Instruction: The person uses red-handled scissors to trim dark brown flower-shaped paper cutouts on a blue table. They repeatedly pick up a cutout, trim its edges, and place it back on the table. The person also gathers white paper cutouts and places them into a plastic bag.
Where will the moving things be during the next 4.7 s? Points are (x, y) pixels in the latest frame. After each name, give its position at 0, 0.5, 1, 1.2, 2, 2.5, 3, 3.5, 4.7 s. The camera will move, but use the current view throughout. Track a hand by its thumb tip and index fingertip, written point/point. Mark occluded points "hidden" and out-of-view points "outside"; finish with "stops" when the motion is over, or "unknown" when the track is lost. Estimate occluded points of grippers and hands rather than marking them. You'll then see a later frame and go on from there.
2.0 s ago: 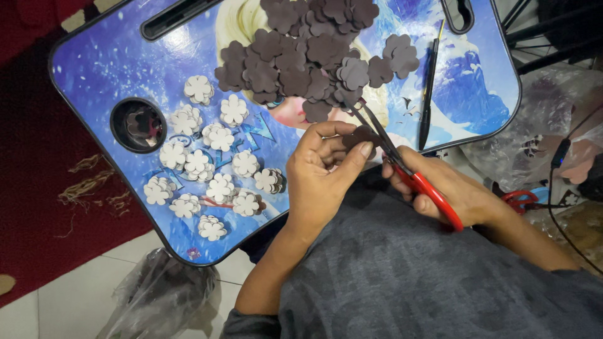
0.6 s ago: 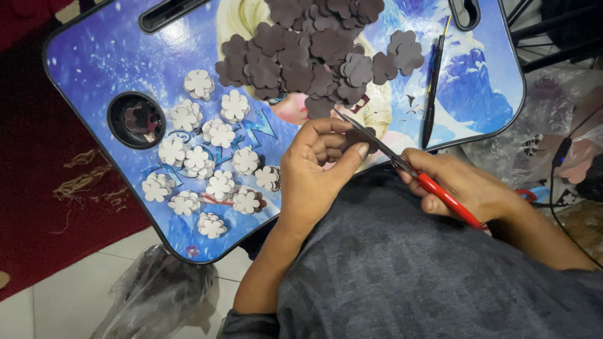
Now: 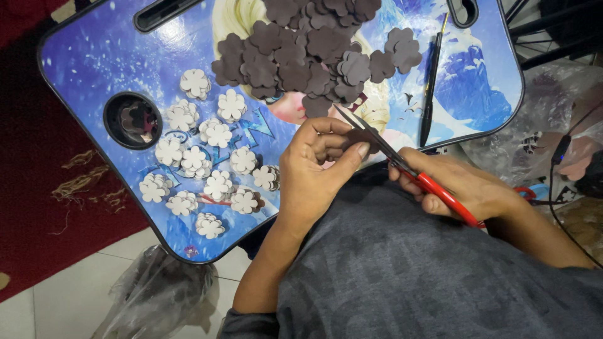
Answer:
dark brown flower cutout: (363, 140) (363, 141) (363, 141) (370, 144) (375, 142) (377, 145) (377, 144) (377, 148) (374, 166)
left hand: (361, 147)/(346, 128) (362, 146)/(348, 131) (362, 144)/(353, 133) (366, 148)/(359, 137) (374, 148)/(371, 141) (375, 152)/(372, 145) (376, 150)/(371, 142) (370, 142)/(370, 140) (369, 160)/(367, 153)
right hand: (420, 206)/(397, 178) (417, 209)/(409, 182) (411, 207)/(402, 179) (417, 206)/(393, 177) (425, 198)/(388, 171) (419, 200)/(389, 172) (420, 203)/(402, 175) (417, 203)/(408, 179) (428, 214)/(417, 182)

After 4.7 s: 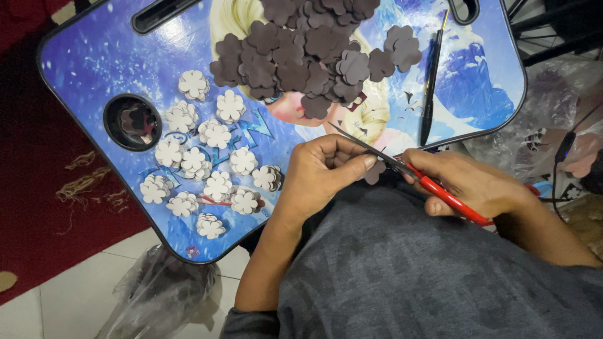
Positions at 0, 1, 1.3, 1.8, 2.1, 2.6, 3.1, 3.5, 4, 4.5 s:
red-handled scissors: (413, 173) (418, 142) (412, 145) (416, 143) (440, 125) (496, 62) (465, 40) (460, 42) stops
dark brown flower cutout: (373, 167) (339, 113) (340, 114) (341, 116) (346, 119) (338, 113) (338, 113) hidden hidden hidden
left hand: (368, 160)/(365, 153) (339, 131)/(329, 103) (345, 136)/(330, 102) (347, 135)/(334, 98) (348, 138)/(336, 101) (331, 142)/(328, 128) (355, 166)/(351, 159) (368, 169)/(353, 169) (369, 171)/(351, 173) (355, 168)/(346, 162)
right hand: (426, 214)/(415, 181) (416, 168)/(415, 162) (409, 170)/(408, 164) (411, 175)/(411, 160) (425, 160)/(437, 136) (473, 87)/(518, 72) (462, 80)/(494, 46) (356, 148)/(345, 95) (353, 144)/(346, 105) (384, 97)/(386, 73)

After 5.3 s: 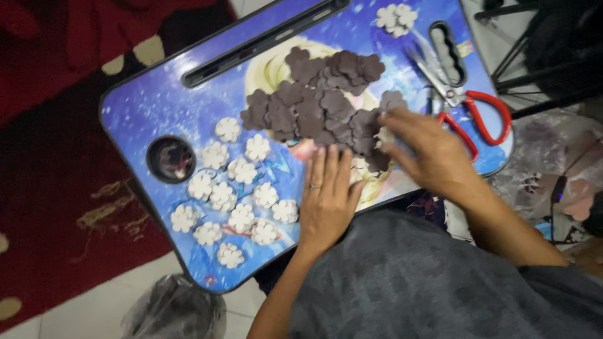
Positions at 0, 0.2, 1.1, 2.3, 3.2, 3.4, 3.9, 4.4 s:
pile of dark brown flower cutouts: (325, 104) (308, 109) stops
stack of white flower cutouts: (285, 211) (285, 211) (285, 211) (285, 211) (285, 211) (285, 211) (288, 216) (308, 181)
left hand: (363, 183)/(348, 153) (367, 192)/(359, 166) (343, 226)/(346, 216) (308, 223)/(306, 216) (311, 236)/(314, 232) (312, 239)/(315, 231) (309, 237)/(312, 227) (309, 234)/(311, 226)
right hand: (388, 152)/(388, 121) (448, 109)/(464, 88) (353, 200)/(344, 182) (252, 187)/(230, 155) (280, 176)/(281, 161) (300, 215)/(295, 187) (298, 222)/(292, 201) (314, 189)/(314, 169)

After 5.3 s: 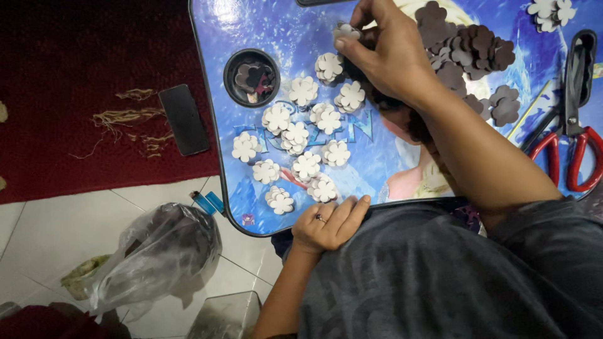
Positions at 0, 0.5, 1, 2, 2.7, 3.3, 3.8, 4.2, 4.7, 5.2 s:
pile of dark brown flower cutouts: (462, 61) (462, 61) (462, 61) (462, 61) (462, 61) (462, 61) (462, 61) (439, 97) (448, 88) (448, 88)
stack of white flower cutouts: (347, 34) (376, 52) (353, 42) stops
stack of white flower cutouts: (335, 153) (335, 153) (335, 153) (337, 161) (375, 81) (383, 85) (375, 75) stops
left hand: (354, 202)/(364, 195) (352, 202)/(364, 193) (354, 202)/(364, 193) (361, 202)/(367, 196) (361, 200)/(366, 194) (359, 200)/(365, 192) (358, 199)/(364, 192) (357, 198)/(364, 191) (361, 216)/(369, 212) (266, 201)/(243, 190)
right hand: (341, 39)/(357, 21) (369, 62)/(388, 39) (351, 54)/(356, 26) (342, 171)/(331, 151) (370, 97)/(375, 72) (381, 98)/(384, 69) (420, 77)/(432, 49) (433, 63)/(440, 37) (362, 154)/(358, 134) (325, 199)/(321, 174)

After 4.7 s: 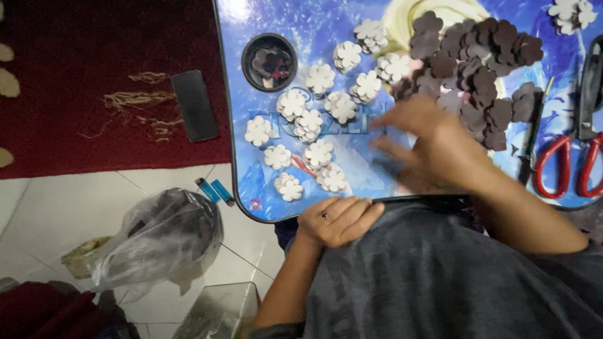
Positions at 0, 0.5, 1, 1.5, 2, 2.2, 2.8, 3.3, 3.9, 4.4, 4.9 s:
stack of white flower cutouts: (332, 178) (331, 179) (337, 182) (321, 162) (321, 169) (321, 169) (325, 175) (341, 205) (360, 168) (381, 166) (379, 171)
stack of white flower cutouts: (289, 186) (289, 186) (289, 184) (293, 188) (299, 184) (301, 184) (306, 189) (318, 172) (362, 162) (383, 160) (378, 167)
stack of white flower cutouts: (319, 153) (319, 153) (319, 153) (319, 153) (314, 162) (315, 167) (322, 179) (338, 207) (357, 170) (378, 167) (376, 174)
left hand: (369, 209)/(378, 206) (274, 190)/(251, 176) (297, 190)/(276, 174) (303, 191)/(286, 185) (309, 188)/(294, 180) (309, 186)/(296, 178) (315, 191)/(305, 184) (316, 177)/(311, 156) (334, 152)/(350, 134) (356, 152)/(371, 129) (353, 145)/(379, 131)
right hand: (374, 146)/(372, 126) (334, 190)/(331, 165) (340, 193)/(336, 175) (327, 171)/(325, 152) (327, 183)/(326, 163) (326, 185)/(316, 153) (332, 190)/(324, 167) (348, 221)/(330, 190) (360, 186)/(362, 140) (375, 187)/(385, 134) (375, 195)/(384, 143)

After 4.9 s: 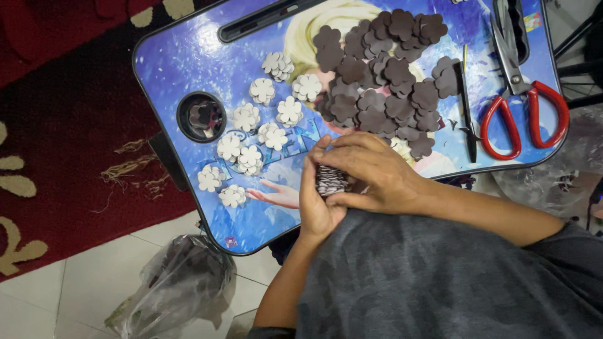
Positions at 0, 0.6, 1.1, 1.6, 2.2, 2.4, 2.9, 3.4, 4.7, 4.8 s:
pile of dark brown flower cutouts: (384, 80) (384, 80) (384, 80) (384, 80) (384, 80) (384, 80) (384, 80) (384, 80) (384, 63) (386, 62)
stack of white flower cutouts: (332, 179) (339, 179) (379, 126) outside outside outside outside outside stops
stack of white flower cutouts: (327, 176) (336, 176) (377, 125) outside outside outside outside outside stops
stack of white flower cutouts: (330, 182) (338, 182) (379, 127) outside outside outside outside outside stops
left hand: (306, 159)/(328, 138) (318, 161)/(331, 144) (316, 166)/(323, 137) (310, 170)/(320, 153) (313, 171)/(324, 153) (313, 171)/(323, 153) (313, 171)/(322, 153) (313, 172)/(321, 154) (336, 169)/(338, 150) (343, 168)/(344, 149)
right hand: (334, 203)/(319, 156) (342, 196)/(317, 151) (388, 151)/(382, 96) outside unknown

